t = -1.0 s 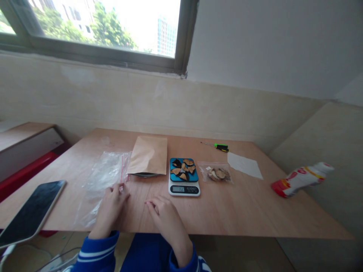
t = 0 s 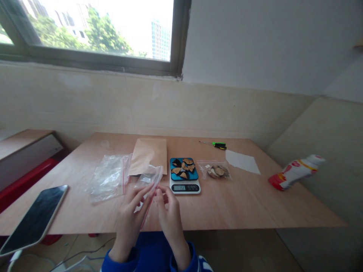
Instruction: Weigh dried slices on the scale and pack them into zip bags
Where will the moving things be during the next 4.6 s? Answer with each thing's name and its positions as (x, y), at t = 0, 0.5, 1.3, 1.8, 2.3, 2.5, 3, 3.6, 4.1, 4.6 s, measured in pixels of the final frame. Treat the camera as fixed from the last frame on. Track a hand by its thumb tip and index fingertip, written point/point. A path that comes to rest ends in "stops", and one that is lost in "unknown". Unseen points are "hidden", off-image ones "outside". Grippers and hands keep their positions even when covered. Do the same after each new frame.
clear zip bag with red seal: (147, 187) (162, 190) (158, 184) (159, 188) (162, 191) stops
dark narrow dried slice: (188, 175) (188, 175) (184, 174) (158, 187) hidden hidden hidden hidden hidden hidden
tan wedge-shaped dried slice: (176, 171) (176, 171) (176, 171) (176, 171) (180, 168) (179, 170) hidden hidden (175, 178) (176, 183)
left hand: (152, 196)/(153, 185) (151, 184)/(152, 178) (152, 175)/(154, 179) (151, 175)/(154, 174) (154, 178)/(158, 177) stops
right hand: (159, 189)/(153, 187) (177, 185)/(176, 196) (185, 171)/(185, 174) (177, 170)/(182, 161) (179, 170)/(177, 171) (179, 170)/(179, 166) (179, 170)/(177, 169) (185, 169)/(181, 169) (179, 170)/(179, 168) (180, 177)/(177, 173)

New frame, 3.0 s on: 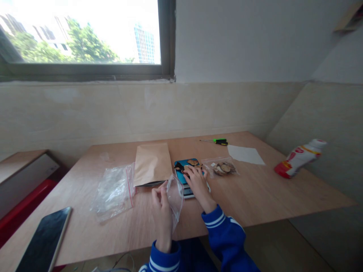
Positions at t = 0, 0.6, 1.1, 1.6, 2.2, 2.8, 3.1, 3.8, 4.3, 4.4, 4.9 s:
dark angular dried slice: (179, 167) (179, 167) (179, 167) (179, 167) (179, 167) (179, 168) (172, 172) hidden hidden hidden hidden
tan dried slice with dark rim: (193, 162) (193, 162) (193, 162) (193, 162) (193, 162) (193, 162) (193, 162) (192, 162) (192, 162) (192, 163) (180, 173)
tan dried slice: (198, 168) (198, 168) (198, 168) (198, 168) (198, 168) (198, 168) (198, 168) (188, 168) hidden hidden hidden
right hand: (185, 174)/(183, 172) (191, 171)/(187, 172) (187, 174)/(186, 172) (189, 180)/(184, 177) (188, 181)/(184, 177) (179, 170)/(178, 163) (175, 176)/(175, 161) (187, 171)/(190, 160) (191, 164)/(191, 157) (192, 164)/(191, 162) (184, 169)/(181, 169)

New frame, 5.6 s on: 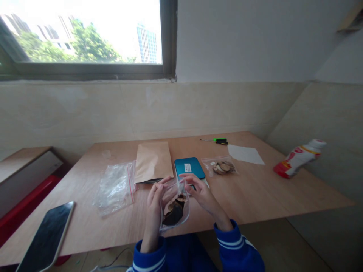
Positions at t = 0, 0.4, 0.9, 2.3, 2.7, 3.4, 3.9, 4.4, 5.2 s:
clear zip bag with red seal: (174, 206) (186, 201) (195, 198) (196, 199) (193, 200) (191, 201) (195, 203) (192, 204) (192, 202)
left hand: (165, 184)/(168, 188) (163, 190)/(175, 189) (175, 193)/(174, 193) (176, 195)/(174, 195) (170, 193)/(169, 195) (168, 192)/(167, 194) (171, 192)/(170, 194) (173, 192)/(173, 194) (171, 194)/(170, 195)
right hand: (185, 186)/(181, 183) (205, 176)/(206, 181) (217, 181)/(217, 185) (219, 185)/(217, 187) (218, 186)/(216, 189) (220, 187)/(214, 193) (222, 186)/(217, 191) (212, 190)/(209, 191) (215, 189)/(215, 191)

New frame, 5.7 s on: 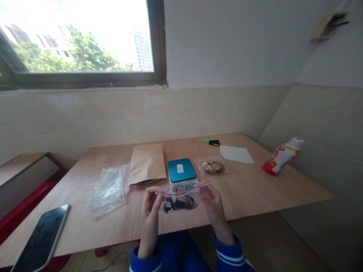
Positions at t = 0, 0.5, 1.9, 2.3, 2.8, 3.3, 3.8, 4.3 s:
clear zip bag with red seal: (180, 199) (182, 199) (182, 200) (182, 198) (181, 201) (180, 202) (180, 207) (179, 207)
left hand: (161, 194)/(160, 194) (167, 194)/(166, 195) (172, 197)/(171, 197) (172, 196)/(171, 197) (173, 197)/(173, 196) (170, 196)/(169, 196) (170, 196)/(170, 199) (173, 197)/(173, 200)
right hand: (196, 189)/(194, 188) (197, 189)/(197, 189) (196, 187)/(194, 192) (192, 190)/(190, 184) (185, 192)/(185, 197) (181, 193)/(183, 196) (184, 192)/(184, 201) (179, 196)/(180, 200)

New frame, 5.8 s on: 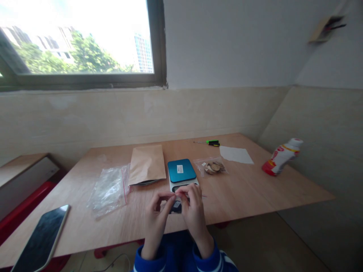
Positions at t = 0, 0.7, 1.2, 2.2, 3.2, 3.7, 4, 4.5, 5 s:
clear zip bag with red seal: (176, 203) (172, 202) (162, 212) (160, 221) (150, 224) (152, 204) (168, 204) (210, 163) (210, 168)
left hand: (173, 198)/(173, 197) (168, 193)/(167, 191) (152, 195)/(153, 195) (146, 197)/(145, 201) (133, 200)/(134, 206) (134, 198)/(135, 198) (151, 197)/(153, 197) (150, 188)/(147, 182) (142, 178)/(143, 178)
right hand: (180, 191)/(177, 195) (175, 191)/(172, 197) (173, 188)/(170, 196) (180, 194)/(174, 201) (183, 197)/(178, 202) (183, 193)/(177, 183) (184, 194)/(179, 190) (222, 160)/(219, 163) (200, 166)/(197, 163)

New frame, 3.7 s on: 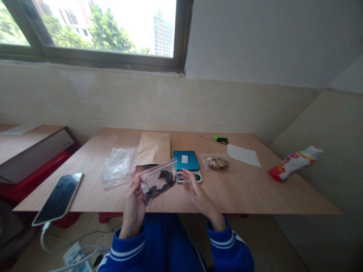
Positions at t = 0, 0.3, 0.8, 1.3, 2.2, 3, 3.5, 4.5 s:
clear zip bag with red seal: (159, 181) (173, 185) (216, 158) (217, 161) stops
left hand: (141, 176)/(142, 176) (156, 178)/(158, 178) (155, 171)/(153, 165) (149, 161)/(149, 162) (153, 154)/(154, 154) (151, 149)/(151, 150) (152, 154)/(153, 153) (154, 161)/(155, 159)
right hand: (186, 179)/(182, 170) (187, 181)/(183, 177) (229, 157)/(225, 160) (206, 158)/(204, 155) (163, 159)/(160, 161) (186, 156)/(186, 157) (161, 165)/(156, 163) (156, 160)/(154, 153)

